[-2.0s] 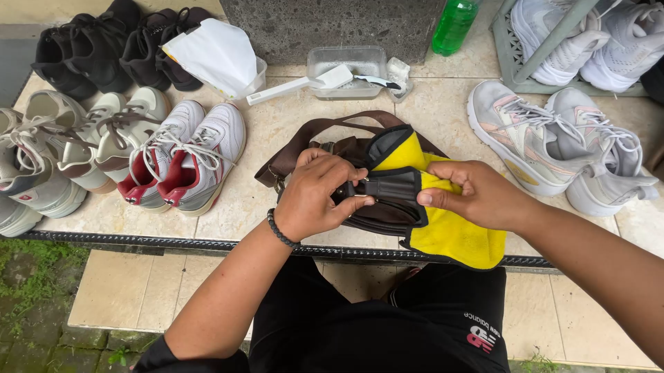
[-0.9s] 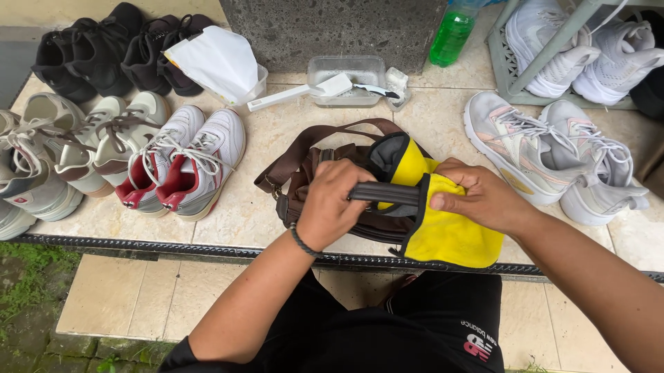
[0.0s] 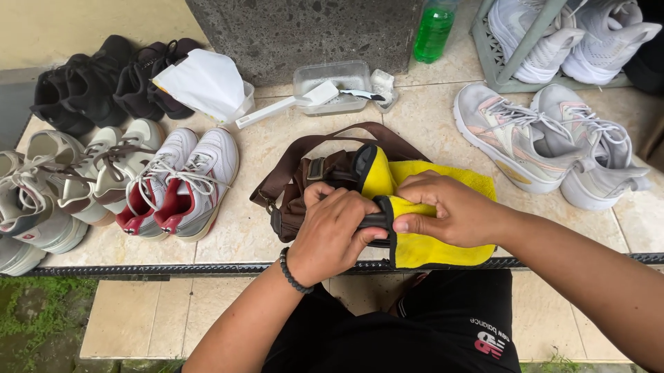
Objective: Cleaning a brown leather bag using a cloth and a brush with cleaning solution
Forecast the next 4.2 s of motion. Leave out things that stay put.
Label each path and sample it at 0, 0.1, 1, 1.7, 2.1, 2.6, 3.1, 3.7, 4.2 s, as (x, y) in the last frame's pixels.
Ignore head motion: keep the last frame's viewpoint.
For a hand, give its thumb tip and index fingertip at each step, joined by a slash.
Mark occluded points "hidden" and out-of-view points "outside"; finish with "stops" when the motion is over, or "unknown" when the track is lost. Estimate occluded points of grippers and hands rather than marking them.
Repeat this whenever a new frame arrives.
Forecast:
left hand: (386, 234)/(375, 216) (381, 235)/(371, 216) (364, 233)/(358, 218) (360, 228)/(356, 217) (363, 229)/(360, 206) (367, 225)/(364, 210) (374, 232)/(371, 219) (367, 222)/(359, 215) (374, 229)/(366, 217)
right hand: (395, 223)/(407, 224) (396, 222)/(399, 225) (410, 225)/(416, 222) (393, 231)/(395, 221) (378, 222)/(389, 220) (384, 224)/(408, 227) (403, 239)/(417, 231) (431, 232)/(449, 225) (377, 238)/(410, 225)

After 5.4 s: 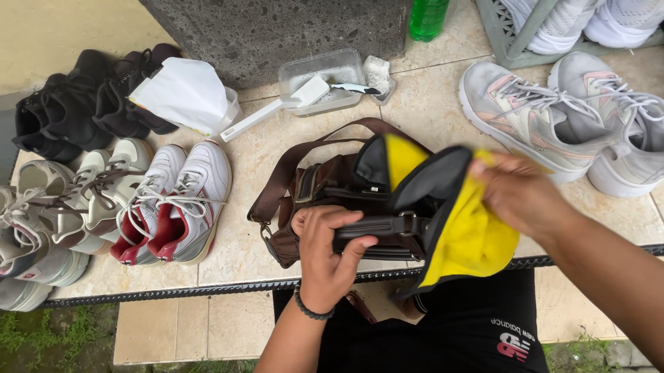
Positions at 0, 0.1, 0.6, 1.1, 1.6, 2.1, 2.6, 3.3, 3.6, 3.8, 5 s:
yellow and grey cloth: (454, 209) (463, 192) (443, 217) (447, 219) (441, 219) (442, 215) (461, 208) (448, 222) (462, 217) (459, 215) (494, 197)
left hand: (371, 240)/(359, 217) (363, 239)/(352, 220) (381, 249)/(372, 229) (381, 235)/(367, 215) (389, 243)/(378, 220) (402, 249)/(392, 228) (358, 229)/(348, 211) (352, 223)/(338, 208) (354, 217)/(342, 201) (349, 212)/(340, 197) (367, 188)/(351, 173)
right hand: (473, 170)/(456, 164) (523, 143)/(510, 148) (401, 247)/(432, 229) (443, 220)/(450, 213) (417, 240)/(420, 232) (416, 244)/(411, 225) (487, 187)/(478, 177) (423, 230)/(424, 219) (469, 207)/(450, 196) (463, 237)/(453, 176) (553, 172)/(506, 156)

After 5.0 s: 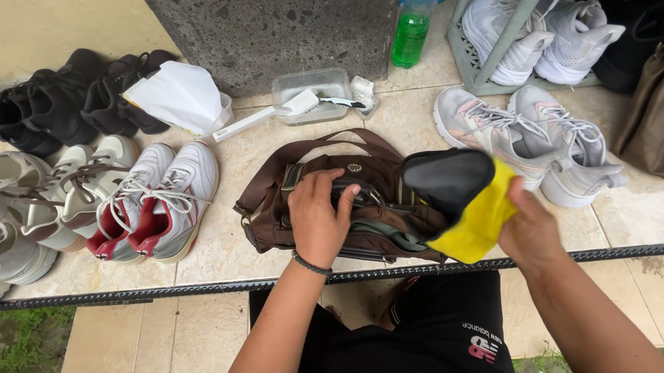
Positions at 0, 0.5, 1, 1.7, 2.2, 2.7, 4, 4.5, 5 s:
yellow and grey cloth: (467, 202) (551, 191) (461, 229) (446, 225) (448, 211) (423, 225) (433, 227) (490, 200) (445, 227)
left hand: (355, 186)/(341, 173) (428, 238)/(416, 226) (421, 219)/(413, 211) (390, 187)/(391, 196) (394, 175)/(397, 189) (384, 175)/(385, 177) (415, 208)/(412, 201) (403, 192)/(407, 189) (406, 190)/(408, 186)
right hand: (515, 179)/(477, 167) (593, 208)/(577, 181) (451, 219)/(464, 188) (402, 207)/(414, 188) (458, 170)/(450, 167) (390, 200)/(406, 189) (428, 219)/(426, 208) (550, 200)/(534, 164) (428, 213)/(428, 203)

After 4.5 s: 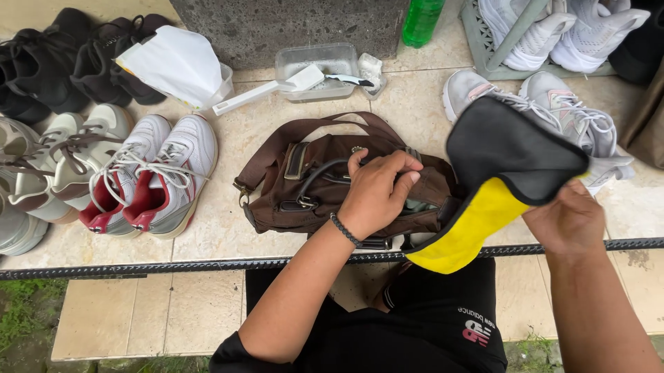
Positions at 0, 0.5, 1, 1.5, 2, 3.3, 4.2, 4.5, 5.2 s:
yellow and grey cloth: (498, 186) (450, 213) (449, 210) (456, 210) (493, 194) (462, 200) (456, 198) (457, 200) (519, 199)
left hand: (412, 175)/(416, 172) (415, 173)/(418, 168) (416, 169)/(417, 167) (415, 173)/(417, 170) (407, 172)/(410, 171) (413, 181)/(414, 175) (436, 209)/(442, 180) (437, 197)/(431, 178) (434, 194)/(448, 193)
right hand: (560, 189)/(546, 152) (434, 197)/(434, 188) (434, 207)/(441, 196) (445, 210)/(452, 202) (534, 192)/(522, 166) (466, 211)/(466, 198) (445, 195)/(456, 173) (467, 193)/(494, 156) (591, 187)/(587, 170)

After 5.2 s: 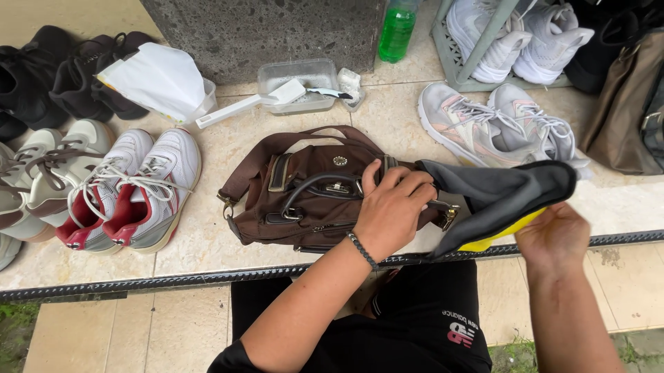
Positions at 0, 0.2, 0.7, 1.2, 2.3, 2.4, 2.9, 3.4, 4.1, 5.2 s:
brown leather bag: (334, 197) (337, 197) (327, 196) (326, 201) (327, 202) (327, 201) (328, 200) (318, 198) (326, 197) (329, 197)
yellow and grey cloth: (496, 204) (506, 198) (448, 218) (455, 203) (450, 210) (445, 213) (443, 222) (443, 220) (450, 228) (452, 228)
left hand: (416, 201)/(428, 199) (424, 202)/(428, 195) (417, 208)/(429, 195) (432, 202)/(427, 195) (417, 212)/(418, 201) (415, 215)/(415, 210) (415, 217)/(417, 203) (437, 209)/(423, 191) (444, 211)/(432, 197) (430, 214)/(429, 195)
right hand: (559, 190)/(554, 174) (578, 206)/(567, 173) (441, 210)/(445, 198) (484, 169)/(491, 165) (478, 218)/(472, 184) (454, 219)/(450, 190) (456, 217)/(445, 212) (442, 206)/(444, 209) (452, 207)/(457, 194) (459, 204)/(463, 191)

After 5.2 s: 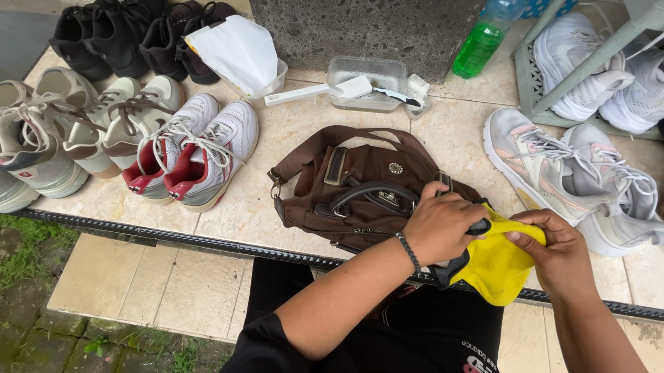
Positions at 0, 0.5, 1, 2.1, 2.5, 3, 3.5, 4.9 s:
yellow and grey cloth: (496, 257) (497, 259) (495, 258) (482, 242) (487, 241) (492, 246) (504, 238) (516, 234)
left hand: (477, 238)/(482, 218) (488, 237)/(488, 218) (498, 248)/(485, 206) (415, 244)/(426, 200) (436, 246)/(447, 209) (429, 225)/(443, 202) (368, 228)/(410, 211) (387, 257)/(387, 249)
right hand: (510, 235)/(517, 223) (505, 236)/(516, 224) (503, 232)/(507, 220) (505, 219)/(497, 215) (503, 218)/(519, 218) (505, 244)/(509, 214) (532, 226)/(534, 228) (542, 229)/(559, 218)

